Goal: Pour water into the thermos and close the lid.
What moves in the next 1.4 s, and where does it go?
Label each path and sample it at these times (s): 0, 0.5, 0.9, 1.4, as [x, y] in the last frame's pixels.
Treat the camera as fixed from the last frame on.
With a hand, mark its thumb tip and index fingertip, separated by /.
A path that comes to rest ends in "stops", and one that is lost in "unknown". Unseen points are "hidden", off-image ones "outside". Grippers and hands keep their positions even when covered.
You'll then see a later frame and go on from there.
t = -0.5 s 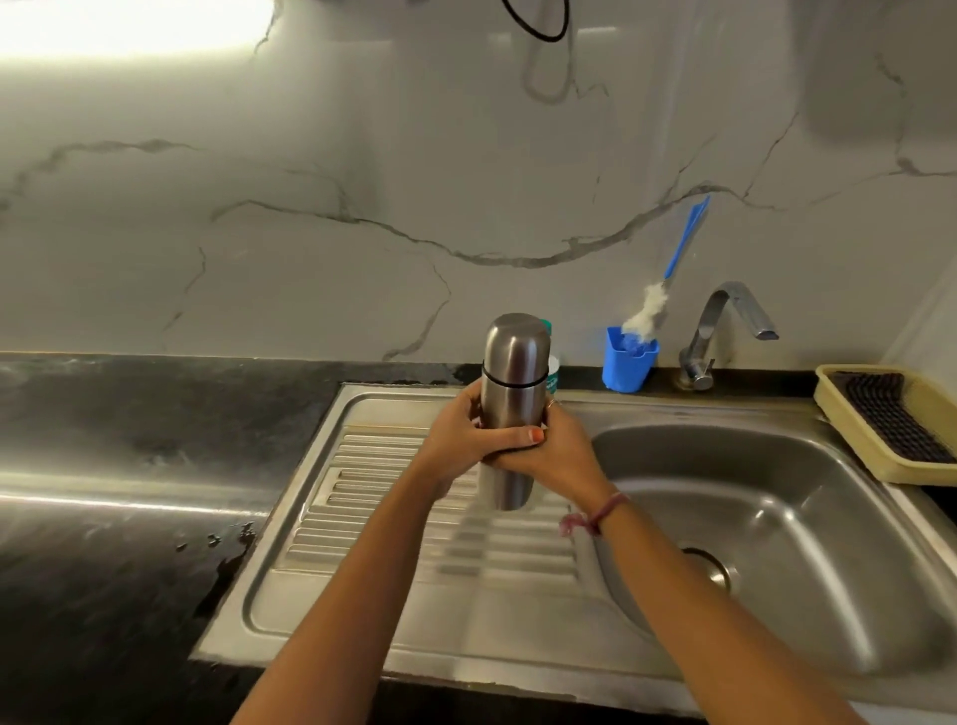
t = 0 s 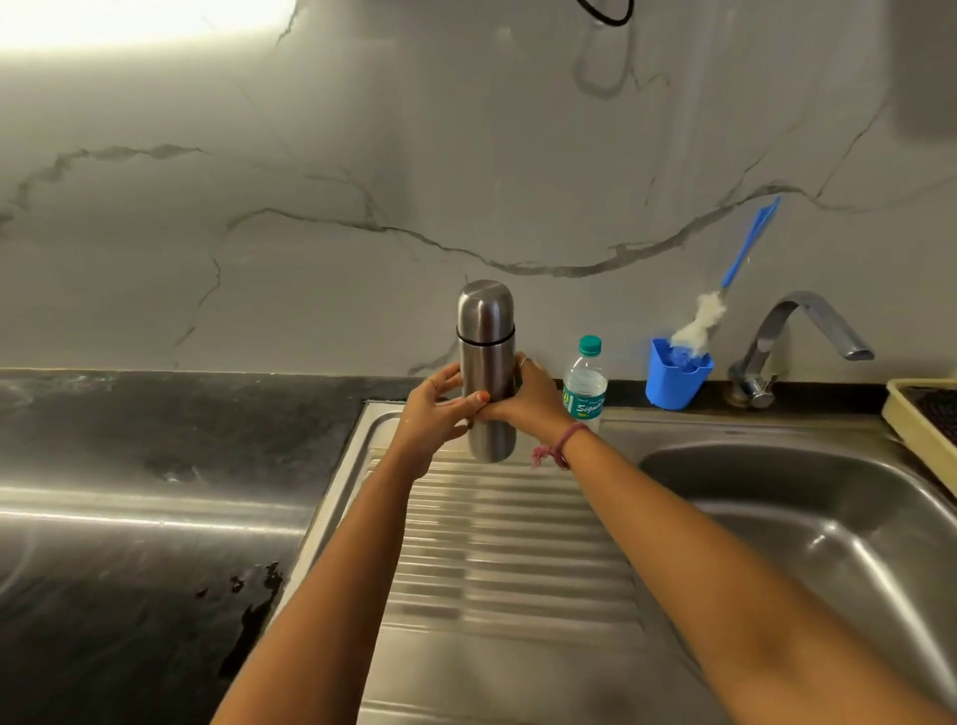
left hand: [487, 395]/[470, 361] [471, 392]/[458, 361] stops

